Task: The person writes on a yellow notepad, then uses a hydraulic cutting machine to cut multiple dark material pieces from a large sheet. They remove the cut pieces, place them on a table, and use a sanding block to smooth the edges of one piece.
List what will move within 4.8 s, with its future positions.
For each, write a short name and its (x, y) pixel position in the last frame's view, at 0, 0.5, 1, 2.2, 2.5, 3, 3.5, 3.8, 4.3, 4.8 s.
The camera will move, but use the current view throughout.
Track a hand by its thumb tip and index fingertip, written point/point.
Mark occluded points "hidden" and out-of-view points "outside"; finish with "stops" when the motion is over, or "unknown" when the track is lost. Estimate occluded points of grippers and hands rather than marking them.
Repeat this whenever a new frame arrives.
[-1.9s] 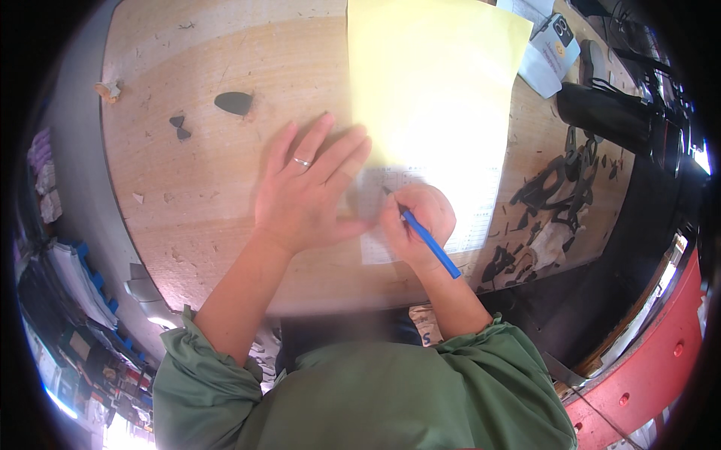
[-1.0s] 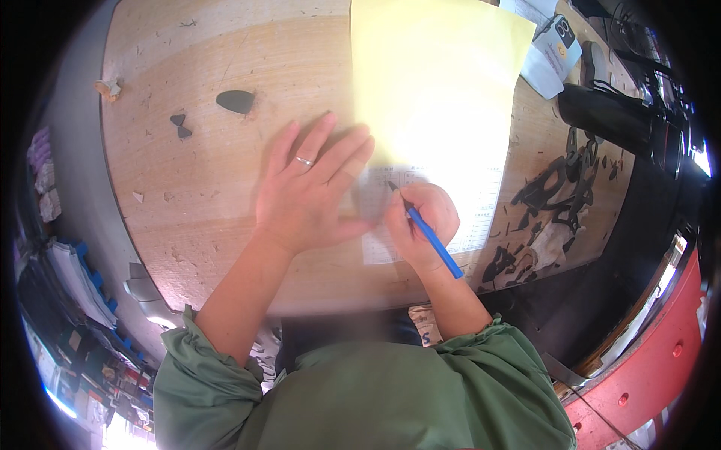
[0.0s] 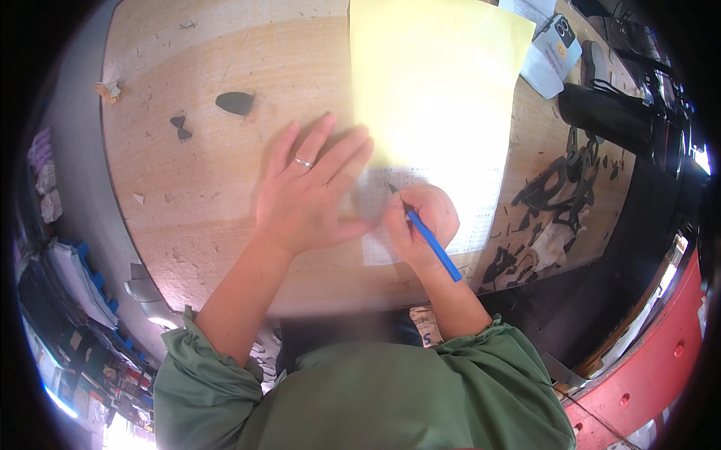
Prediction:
blue pen: (426, 233) (425, 234) (427, 234) (446, 234) (471, 212) (421, 240) (419, 239) (421, 237) (420, 244) (418, 243)
right hand: (393, 196)/(403, 201) (393, 197)/(403, 203) (398, 195)/(408, 201) (415, 198)/(422, 196) (439, 188)/(446, 180) (384, 209)/(398, 208) (383, 206)/(395, 206) (385, 206)/(397, 206) (382, 213)/(395, 214) (381, 212)/(393, 213)

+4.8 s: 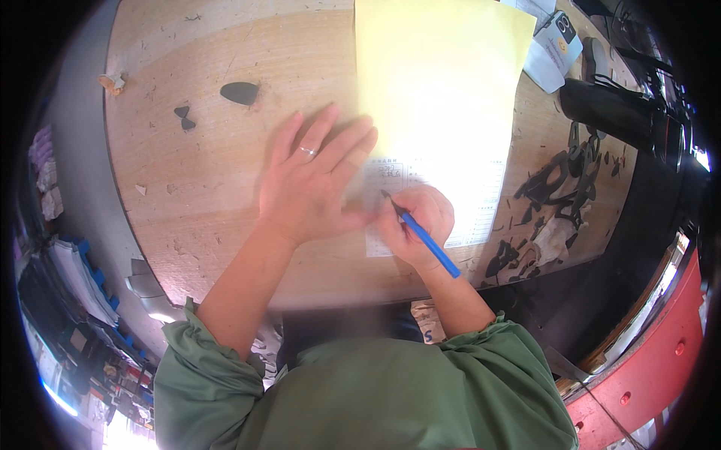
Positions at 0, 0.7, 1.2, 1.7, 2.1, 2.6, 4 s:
blue pen: (421, 234) (426, 233) (454, 228) (422, 241) (421, 241) (424, 242) (420, 253)
right hand: (384, 203)/(396, 203) (391, 201)/(402, 202) (415, 203)/(423, 198) (385, 212)/(398, 209) (385, 212)/(399, 211) (389, 211)/(402, 212) (387, 220)/(399, 220)

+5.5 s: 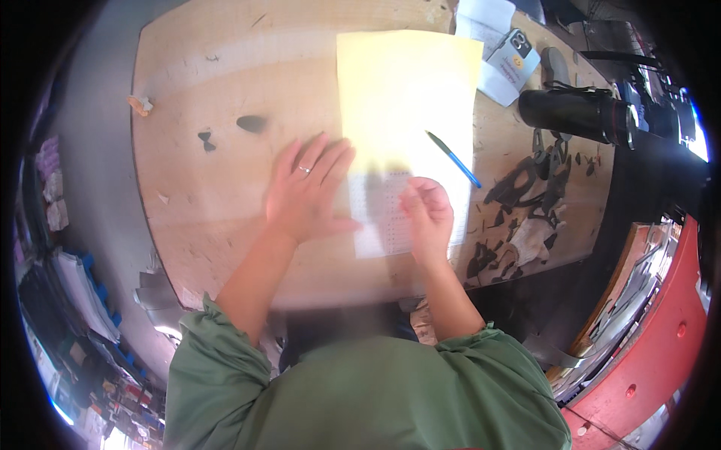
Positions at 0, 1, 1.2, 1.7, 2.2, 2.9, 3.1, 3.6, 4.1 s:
left hand: (354, 227)/(348, 152) (322, 214)/(320, 182) (332, 262)/(336, 247) (447, 330)/(450, 322) (511, 404)/(516, 403) (518, 404)/(537, 404) (516, 395)/(540, 393) (522, 381)/(539, 381) (530, 374)/(545, 376)
right hand: (413, 191)/(410, 182) (406, 189)/(410, 180) (408, 252)/(410, 238) (457, 409)/(456, 398) (506, 434)/(508, 435) (501, 432)/(504, 433) (496, 428)/(498, 429) outside outside

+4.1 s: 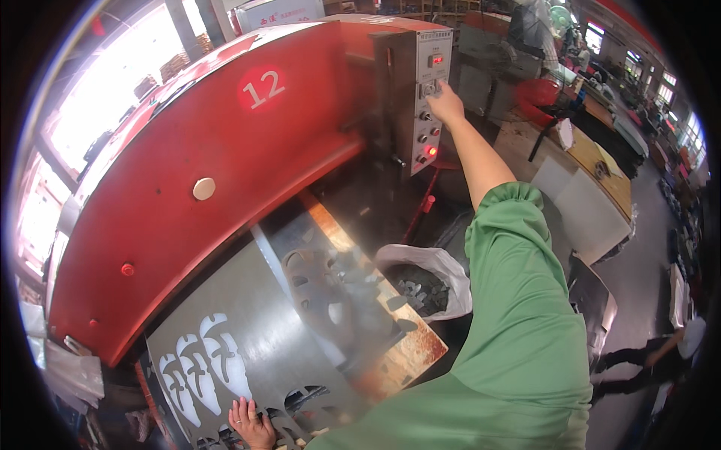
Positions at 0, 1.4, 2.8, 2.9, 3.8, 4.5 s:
sole-shaped metal cutting die: (321, 298) (315, 294) (348, 286) (351, 287) (312, 313) (303, 307)
right hand: (427, 99)/(444, 81) (330, 318)/(334, 279) (360, 249)/(331, 268) (362, 251)/(333, 270) (313, 322)/(320, 282) (307, 324)/(309, 276)

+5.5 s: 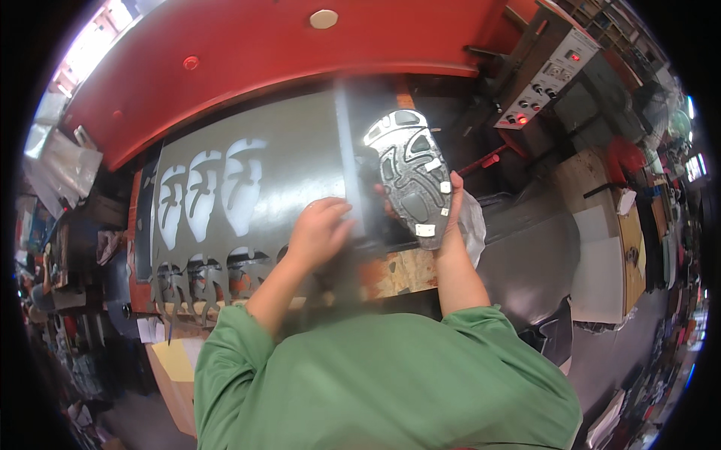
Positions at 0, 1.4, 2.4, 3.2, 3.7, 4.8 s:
sole-shaped metal cutting die: (412, 178) (405, 187) (304, 157) (284, 106) stops
large dark sheet with cutouts: (257, 202) (257, 202) (257, 202) (259, 169) (258, 144) (259, 158)
sliding press table with cutting board: (279, 200) (279, 200) (279, 200) (283, 175) (267, 156) (282, 165)
left hand: (349, 222)/(349, 208) (257, 233)/(257, 228) (232, 234)/(222, 212) (229, 212)/(221, 197) (237, 172)/(225, 152) (235, 203)/(224, 182)
right hand: (456, 171)/(404, 156) (425, 182)/(400, 163) (290, 184)/(307, 156) (282, 203)/(287, 188) (331, 25)/(339, 32) (315, 161)/(325, 162)

